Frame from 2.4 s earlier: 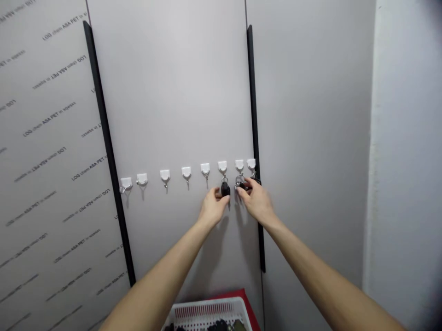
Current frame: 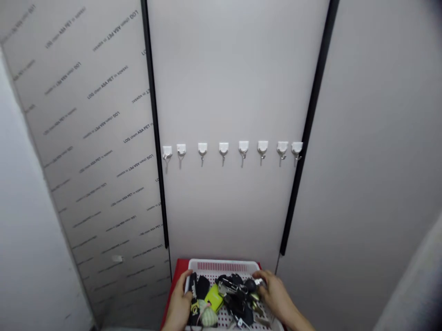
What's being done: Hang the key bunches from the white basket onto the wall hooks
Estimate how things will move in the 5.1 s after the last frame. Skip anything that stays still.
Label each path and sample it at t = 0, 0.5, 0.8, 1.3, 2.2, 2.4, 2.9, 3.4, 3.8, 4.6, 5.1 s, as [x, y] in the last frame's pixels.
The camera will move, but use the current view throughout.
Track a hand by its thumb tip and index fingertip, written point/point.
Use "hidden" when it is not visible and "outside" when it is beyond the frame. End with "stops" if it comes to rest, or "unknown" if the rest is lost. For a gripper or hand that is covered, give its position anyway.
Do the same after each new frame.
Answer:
black-headed key bunch with short chain: hidden hidden hidden hidden hidden hidden hidden [224, 242] [217, 233] [210, 229] [182, 212]
left hand: [187, 297]/[192, 273] [210, 217]/[205, 203] [226, 207]/[208, 176] [225, 200]/[220, 188] [215, 171]/[223, 200] [220, 197]/[223, 222] [225, 285]/[230, 281] [224, 238]/[219, 237] [212, 229]/[208, 227] [202, 226]/[204, 218] [180, 201]/[179, 202]
right hand: [266, 291]/[252, 281] [243, 225]/[244, 201] [238, 209]/[251, 176] [228, 204]/[228, 199] [239, 177]/[238, 203] [230, 203]/[234, 225] [237, 284]/[234, 288] [225, 242]/[223, 239] [220, 237]/[217, 237] [210, 225]/[211, 232] [186, 207]/[183, 202]

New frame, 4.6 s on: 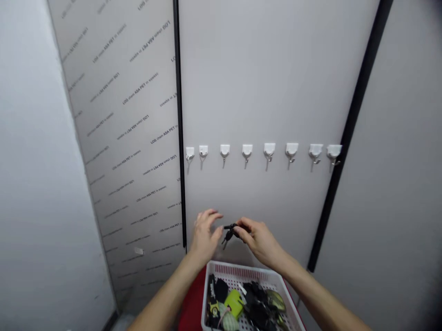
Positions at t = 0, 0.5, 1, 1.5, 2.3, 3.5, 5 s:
black-headed key bunch with short chain: [231, 232] [203, 212] [184, 164] [186, 172] [190, 173] stops
key bunch with neon green fob and bow: [233, 304] [233, 304] [233, 304] [233, 304] [233, 304] [243, 299] [236, 301]
left hand: [225, 228]/[227, 221] [203, 201]/[203, 202] [184, 154]/[186, 154] [182, 163]/[187, 161] [242, 310]/[245, 296] [236, 309]/[238, 299] [223, 235]/[221, 228]
right hand: [234, 228]/[234, 235] [210, 208]/[207, 202] [188, 158]/[186, 160] [189, 167]/[188, 169] [260, 313]/[253, 302] [276, 293]/[269, 293] [238, 249]/[234, 243]

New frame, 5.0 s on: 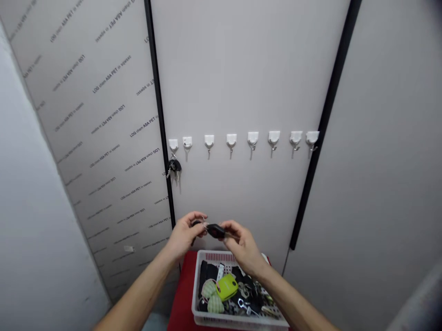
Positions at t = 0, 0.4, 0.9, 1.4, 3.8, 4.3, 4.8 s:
key bunch with round black head and red mark: [215, 230] [198, 222] [185, 188] [186, 149] [188, 166] stops
bunch of small black keys on linked rings: hidden hidden hidden hidden hidden [234, 233] [206, 156]
left hand: [208, 225]/[207, 219] [196, 209]/[198, 206] [184, 178]/[183, 181] [181, 137]/[183, 138] [256, 292]/[263, 285] [231, 228]/[232, 230] [202, 147]/[204, 147]
right hand: [222, 238]/[218, 232] [197, 211]/[197, 211] [189, 176]/[187, 181] [187, 138]/[186, 143] unknown

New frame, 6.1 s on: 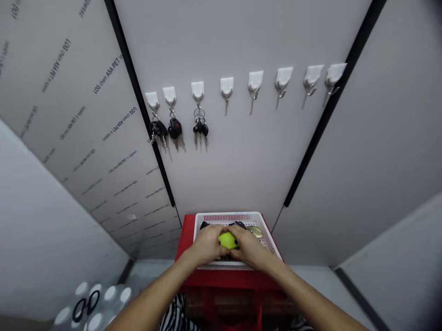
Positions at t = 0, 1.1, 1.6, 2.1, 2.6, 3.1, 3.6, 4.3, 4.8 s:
key bunch with neon green fob and bow: [228, 240] [240, 199] [223, 200] [230, 142] stops
black key bunch with silver clip: hidden hidden hidden hidden hidden [243, 248] [239, 244] [239, 233] [242, 198]
left hand: [227, 251]/[228, 233] [226, 209]/[231, 203] [219, 179]/[222, 184] [223, 107]/[226, 113] [220, 109]/[224, 108] [237, 254]/[238, 246] [234, 253]/[239, 249] [231, 236]/[230, 236] [243, 202]/[243, 197]
right hand: [232, 251]/[224, 231] [245, 204]/[245, 198] [245, 199]/[241, 188] [229, 109]/[229, 120] [236, 113]/[234, 114] [251, 257]/[245, 248] [249, 251]/[242, 248] [241, 237]/[237, 234] [249, 196]/[246, 200]

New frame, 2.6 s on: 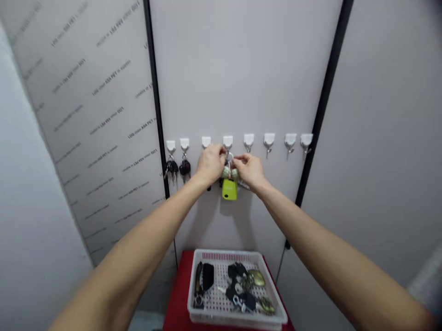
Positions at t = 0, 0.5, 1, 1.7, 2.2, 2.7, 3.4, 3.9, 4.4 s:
black key bunch with silver clip: hidden [242, 295] [238, 289] [237, 274] [239, 234] [241, 226] [236, 222] [241, 218] [245, 202]
left hand: [223, 158]/[226, 157] [235, 302]/[237, 292] [233, 299]/[237, 295] [230, 277]/[229, 277] [241, 239]/[241, 234] [237, 232]/[237, 230] [242, 215]/[243, 222] [245, 206]/[245, 202] [243, 194]/[243, 189]
right hand: [235, 161]/[233, 161] [251, 306]/[244, 296] [248, 299]/[241, 294] [240, 279]/[236, 276] [246, 233]/[244, 237] [248, 221]/[246, 226] [254, 208]/[254, 213] [258, 217]/[254, 209] [255, 211]/[251, 200]

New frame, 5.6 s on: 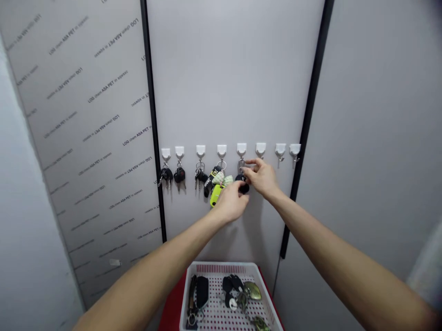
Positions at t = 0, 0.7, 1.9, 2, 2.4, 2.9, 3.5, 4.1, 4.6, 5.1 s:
key bunch with brass ornament: [253, 291] hidden [231, 253] [233, 262] [240, 253] [241, 262] [230, 257] [229, 264] [231, 256] [254, 171]
left hand: [248, 199]/[249, 187] [228, 312]/[231, 299] [236, 259]/[235, 251] [231, 256]/[231, 254] [237, 256]/[240, 250] [243, 259]/[242, 255] [230, 246]/[232, 248] [230, 239]/[233, 243] [226, 230]/[226, 233] [255, 185]/[258, 170]
right hand: [244, 169]/[245, 166] [238, 317]/[234, 306] [238, 236]/[240, 239] [242, 231]/[245, 234] [246, 229]/[248, 233] [245, 234]/[247, 237] [255, 235]/[257, 239] [235, 246]/[230, 243] [234, 237]/[234, 244] [259, 156]/[260, 160]

